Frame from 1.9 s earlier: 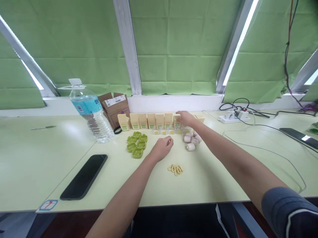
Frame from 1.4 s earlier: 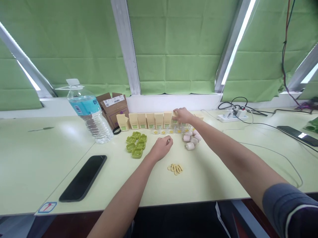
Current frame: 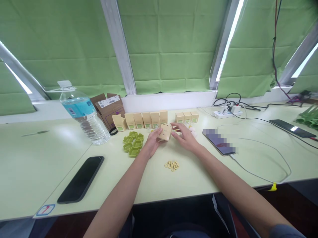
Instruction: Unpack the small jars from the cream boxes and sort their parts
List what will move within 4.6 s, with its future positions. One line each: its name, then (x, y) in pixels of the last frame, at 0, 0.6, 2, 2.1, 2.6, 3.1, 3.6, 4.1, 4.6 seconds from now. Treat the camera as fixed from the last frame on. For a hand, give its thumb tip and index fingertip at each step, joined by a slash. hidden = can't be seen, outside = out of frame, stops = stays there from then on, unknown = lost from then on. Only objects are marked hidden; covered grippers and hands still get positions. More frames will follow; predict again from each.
cream cardboard box: (165, 132) (170, 134) (173, 136) (174, 137) (174, 138) (173, 137) (173, 136) (169, 138) (165, 143)
left hand: (162, 129)/(165, 129) (170, 134)/(161, 136) (167, 134)/(170, 130) (168, 135)/(170, 130) (168, 139)/(170, 132) (166, 139)/(170, 131) (163, 134)/(166, 129) (162, 128)/(159, 123) (166, 131)/(161, 125)
right hand: (173, 133)/(170, 125) (167, 142)/(169, 123) (172, 143)/(168, 131) (173, 143)/(168, 131) (176, 143)/(168, 132) (175, 143)/(168, 132) (173, 143)/(169, 131) (170, 148)/(166, 131) (171, 146)/(163, 138)

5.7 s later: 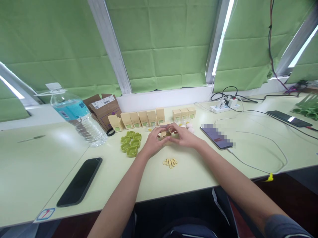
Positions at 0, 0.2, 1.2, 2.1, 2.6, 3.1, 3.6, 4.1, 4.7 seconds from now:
cream cardboard box: (165, 135) (165, 135) (166, 134) (167, 131) (166, 131) (162, 131) (161, 130) (161, 128) (162, 128)
small clear jar with yellow spot: hidden hidden hidden hidden (169, 133) (172, 132) (176, 136) (173, 138) (175, 143)
green plastic jar insert: hidden hidden (169, 135) (170, 133) (170, 130) (172, 128) (176, 130) (173, 135) (176, 135)
left hand: (170, 137)/(168, 130) (170, 137)/(167, 131) (171, 140)/(167, 132) (169, 139)/(167, 132) (170, 138)/(164, 128) (168, 136)/(160, 125) (161, 129)/(155, 122) (162, 128)/(151, 124) (152, 125)/(157, 118)
right hand: (169, 139)/(166, 130) (169, 139)/(167, 130) (172, 132)/(166, 133) (171, 130)/(169, 132) (174, 127)/(171, 128) (176, 125)/(173, 127) (178, 124)/(176, 125) (165, 140)/(167, 125) (169, 136)/(166, 127)

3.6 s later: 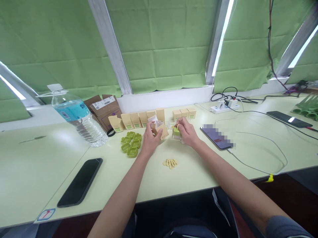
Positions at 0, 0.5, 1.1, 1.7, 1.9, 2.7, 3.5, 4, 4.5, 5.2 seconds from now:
cream cardboard box: (161, 131) (161, 129) (162, 128) (161, 127) (164, 115) (171, 110) (170, 114) stops
small clear jar with yellow spot: (176, 136) (173, 139) (175, 144) (175, 143) (174, 143) (174, 144) (173, 139) (173, 134) (170, 134) (165, 131)
green plastic jar insert: (176, 131) (173, 135) (176, 136) (176, 136) (176, 136) (174, 136) (175, 133) (175, 130) (171, 130) (166, 129)
left hand: (161, 129)/(155, 123) (163, 129)/(151, 125) (153, 126)/(157, 118) (156, 122)/(153, 116) (165, 112)/(158, 104) (172, 110)/(173, 103) (171, 109)/(172, 107) (163, 123)/(168, 126) (168, 128)/(171, 129) (173, 133)/(165, 125)
right hand: (178, 125)/(176, 125) (165, 140)/(167, 125) (169, 136)/(166, 128) (169, 136)/(170, 140) (169, 137)/(167, 139) (168, 137)/(166, 138) (169, 134)/(169, 135) (169, 131)/(169, 130) (169, 130)/(165, 126) (171, 128)/(169, 123)

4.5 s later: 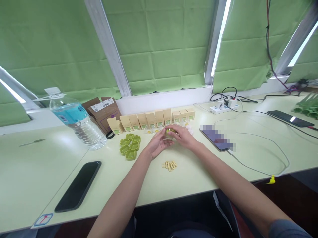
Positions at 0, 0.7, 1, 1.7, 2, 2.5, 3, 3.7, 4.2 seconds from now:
left hand: (167, 129)/(170, 130) (172, 135)/(164, 127) (175, 137)/(168, 126) (175, 137)/(172, 130) (173, 138)/(171, 132) (173, 140)/(170, 133) (173, 138)/(168, 133) (172, 135)/(169, 131) (172, 135)/(167, 132)
right hand: (168, 132)/(164, 128) (169, 130)/(168, 125) (170, 129)/(170, 131) (171, 130)/(170, 132) stops

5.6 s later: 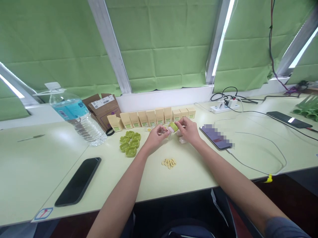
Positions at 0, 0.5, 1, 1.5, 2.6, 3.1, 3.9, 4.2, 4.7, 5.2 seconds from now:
small clear jar with yellow spot: (163, 132) (148, 127) (140, 128) hidden (142, 130) stops
green plastic jar insert: (174, 126) (171, 130) (171, 131) (170, 131) (169, 135) (164, 132) stops
left hand: (170, 132)/(166, 133) (152, 123)/(150, 126) (141, 126)/(141, 127) (142, 128)/(142, 130) (173, 139)/(173, 128) (168, 134)/(168, 127) (170, 133)/(170, 128) (169, 131)/(169, 127) (167, 131)/(167, 130) (168, 132)/(170, 130)
right hand: (176, 122)/(179, 126) (173, 125)/(176, 128) (172, 126)/(175, 128) (171, 127)/(174, 129) (169, 130)/(169, 132) (173, 131)/(169, 124) (167, 137)/(165, 127) (166, 136)/(165, 126) (167, 134)/(167, 129) (167, 136)/(165, 130)

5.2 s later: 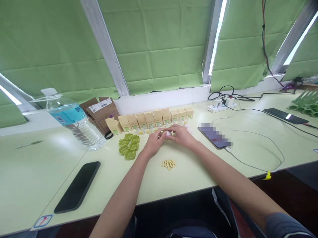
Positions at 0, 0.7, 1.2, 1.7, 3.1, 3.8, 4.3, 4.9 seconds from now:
small pinkish-white roll: (168, 134) (168, 135) (168, 135) (168, 134) (186, 123) (192, 128) stops
left hand: (166, 133)/(168, 131) (167, 135)/(168, 133) (166, 134)/(168, 133) (165, 132)/(168, 132) (169, 138)/(166, 130) stops
right hand: (165, 137)/(163, 131) (168, 137)/(167, 135) (167, 136)/(169, 136) (166, 137)/(168, 135) (184, 122)/(183, 120) (193, 126)/(192, 124) (194, 126)/(194, 127) (194, 125)/(194, 127)

